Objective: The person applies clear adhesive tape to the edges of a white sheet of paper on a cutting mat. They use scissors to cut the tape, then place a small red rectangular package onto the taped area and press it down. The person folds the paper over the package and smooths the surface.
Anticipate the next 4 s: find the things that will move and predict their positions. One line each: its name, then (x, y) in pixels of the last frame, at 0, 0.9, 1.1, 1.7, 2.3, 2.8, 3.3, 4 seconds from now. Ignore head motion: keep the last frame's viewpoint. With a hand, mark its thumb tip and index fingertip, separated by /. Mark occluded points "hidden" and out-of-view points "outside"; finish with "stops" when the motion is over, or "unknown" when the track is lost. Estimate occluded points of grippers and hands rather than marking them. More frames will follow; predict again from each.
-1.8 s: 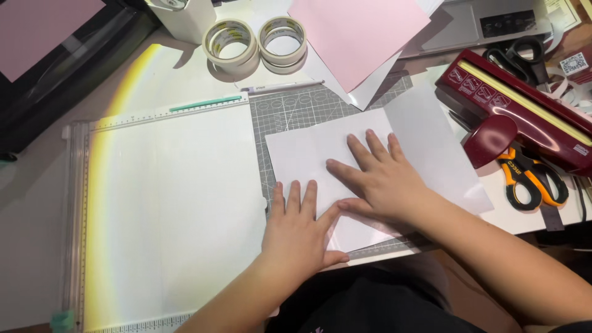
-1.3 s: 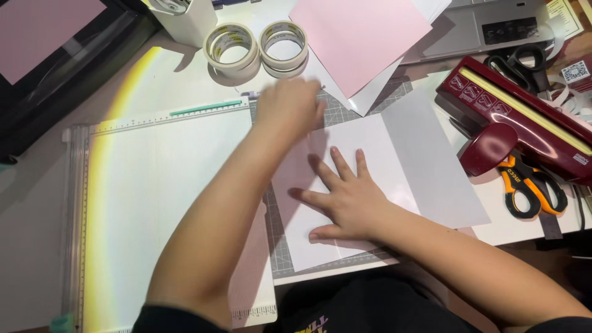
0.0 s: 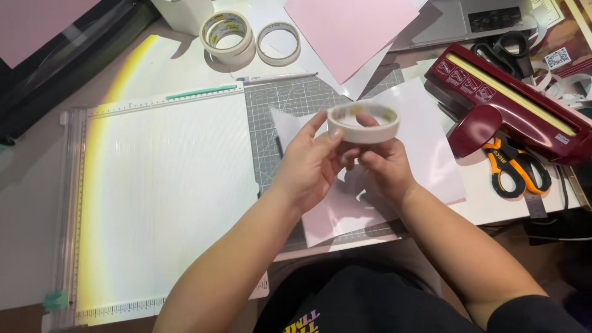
white tape roll: (363, 123) (345, 152) (334, 151) (342, 136) (360, 127) (355, 128) (341, 127) (376, 131)
left hand: (338, 135)/(328, 114) (325, 129)/(334, 116) (343, 145)/(333, 111) (307, 148)/(319, 113) (348, 145)/(334, 117) (326, 139)/(319, 122) (318, 127)/(307, 111) (328, 146)/(328, 150)
right hand: (364, 158)/(363, 117) (325, 170)/(327, 169) (334, 158)/(335, 163) (364, 150)/(356, 134) (378, 128)/(362, 122) (378, 131)/(370, 114) (353, 138)/(358, 129) (357, 147)/(347, 124)

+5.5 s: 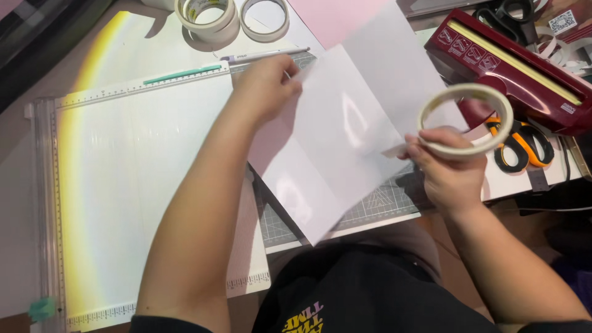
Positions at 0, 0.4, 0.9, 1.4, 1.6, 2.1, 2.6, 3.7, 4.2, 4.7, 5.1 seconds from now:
creased glossy white paper sheet: (353, 116) (338, 117) stops
white tape roll: (464, 121) (440, 98) (444, 95) (412, 156) (397, 166) (393, 169) (391, 169) (397, 144) (402, 150) (414, 183) (410, 206)
left hand: (297, 86)/(295, 80) (340, 122)/(326, 82) (403, 246)/(422, 231) (331, 168)/(349, 154) (332, 170)/(348, 155) (325, 184)/(348, 155) (337, 190)/(349, 156) (341, 192)/(355, 162) (340, 194)/(340, 182) (341, 213)/(358, 169) (340, 218)/(358, 168)
right hand: (410, 150)/(420, 134) (403, 120)/(413, 104) (406, 115)/(416, 99) (358, 179)/(372, 160) (351, 189)/(360, 177) (349, 190)/(355, 180) (349, 190)/(355, 181) (364, 174)/(364, 159) (366, 173)/(368, 160) (368, 199)/(368, 187) (371, 213)/(364, 201)

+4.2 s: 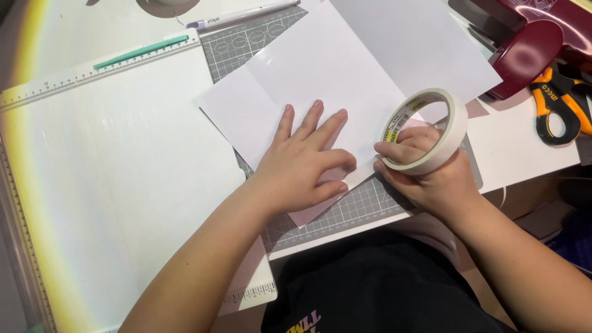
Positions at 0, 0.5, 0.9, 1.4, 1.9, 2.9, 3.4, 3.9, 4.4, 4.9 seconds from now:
white tape roll: (424, 131) (440, 174) (437, 208) (436, 233) (499, 225) (439, 120) (418, 138) (416, 135) stops
left hand: (347, 189)/(346, 173) (349, 211)/(367, 156) (349, 218)/(367, 156) (349, 218)/(367, 156) (349, 222)/(368, 154) (333, 169)/(312, 174) (345, 194)/(345, 141) stops
right hand: (377, 163)/(380, 147) (381, 194)/(382, 182) (386, 215)/(379, 203) (386, 222)/(377, 221) (421, 231)/(413, 223) (389, 164)/(399, 150) (382, 184)/(382, 169) (381, 181)/(381, 165) (381, 179)/(380, 163) (378, 172)/(378, 160)

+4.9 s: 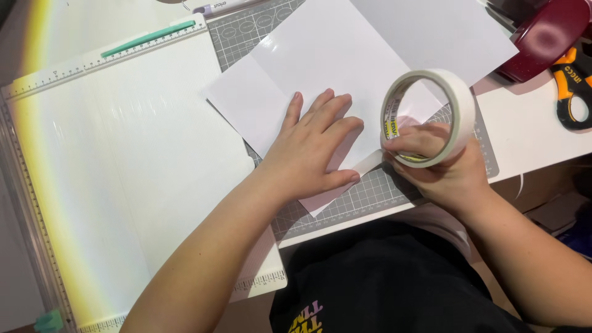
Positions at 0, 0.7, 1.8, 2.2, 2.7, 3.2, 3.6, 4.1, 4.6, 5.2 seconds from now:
creased glossy white paper sheet: (355, 72) (355, 72) (355, 72) (359, 69) (350, 76) (338, 77) (333, 75) stops
white tape roll: (427, 118) (404, 126) (395, 119) (392, 118) (389, 109) (436, 83) (477, 51) (473, 60) (463, 64) (450, 71)
left hand: (355, 179)/(357, 128) (354, 180)/(358, 127) (361, 179)/(362, 126) (382, 223)/(371, 165) (386, 174)/(383, 161) (381, 172)/(390, 153) stops
right hand: (391, 159)/(391, 146) (384, 150)/(385, 137) (383, 144)/(381, 136) (385, 141)/(385, 140) (390, 153)/(394, 147) (412, 128)/(406, 112) (440, 102)/(442, 82) (440, 101)/(441, 88) (440, 103)/(436, 92) (439, 101)/(432, 93)

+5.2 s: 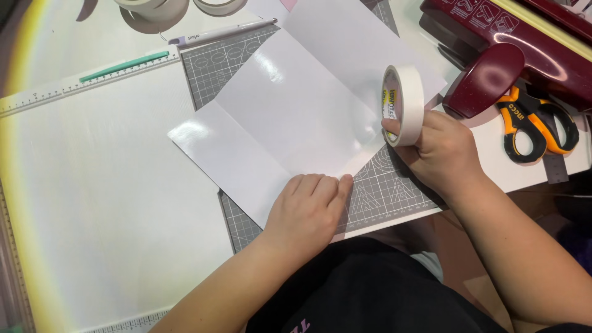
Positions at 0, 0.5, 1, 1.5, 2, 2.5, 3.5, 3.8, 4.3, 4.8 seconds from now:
white tape roll: (402, 105) (399, 105) (403, 103) (396, 111) (417, 107) (406, 109) (339, 139) (340, 141) (340, 141) (333, 142)
orange and black scissors: (524, 113) (524, 113) (524, 113) (524, 113) (524, 113) (524, 113) (524, 113) (524, 113) (522, 145) (506, 264)
left hand: (339, 198)/(346, 179) (392, 193)/(375, 139) (295, 222)/(305, 196) (375, 187)/(360, 148) (380, 186)/(366, 147) (379, 190)/(369, 151) (364, 174)/(366, 167) (376, 159)/(359, 177) (370, 163)/(362, 172) (359, 163)/(343, 172)
right hand: (394, 132)/(387, 125) (388, 133)/(386, 125) (387, 147)/(386, 132) (376, 150)/(385, 142) (377, 137)/(399, 139) (380, 145)/(397, 148) (398, 148)/(400, 143) (502, 136)/(499, 125) (530, 178)/(539, 132) (548, 300)/(473, 243)

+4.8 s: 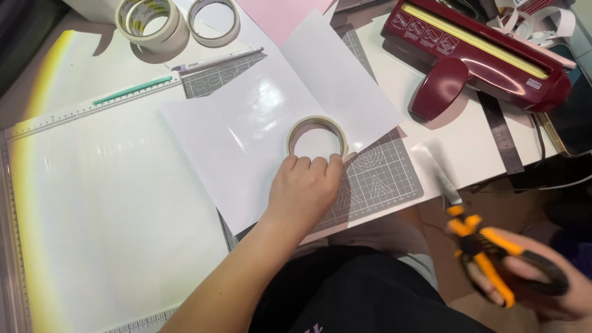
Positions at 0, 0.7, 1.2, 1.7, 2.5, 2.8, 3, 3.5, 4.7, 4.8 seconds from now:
white tape roll: (316, 142) (309, 150) (307, 156) (307, 157) (304, 157) (292, 169) (293, 176) (295, 173) (336, 128) (340, 124)
orange and black scissors: (476, 240) (414, 211) (413, 211) (411, 214) (411, 213) (436, 220) (471, 217) (500, 164) (488, 130) (488, 130)
left hand: (340, 159)/(327, 168) (334, 162)/(327, 165) (319, 169)/(325, 176) (318, 170)/(326, 174) (336, 162)/(323, 177) (318, 176)/(333, 162) (323, 184)/(345, 149) (327, 187)/(355, 155) (288, 141)/(289, 107) (300, 146)/(296, 108)
right hand: (509, 262)/(447, 226) (441, 213)/(393, 219) (439, 218)/(393, 218) (436, 223)/(394, 223) (431, 225)/(398, 231) (470, 230)/(410, 223) (477, 243)/(458, 204) (507, 191)/(515, 149) (319, 207)/(308, 130) (331, 188)/(327, 102)

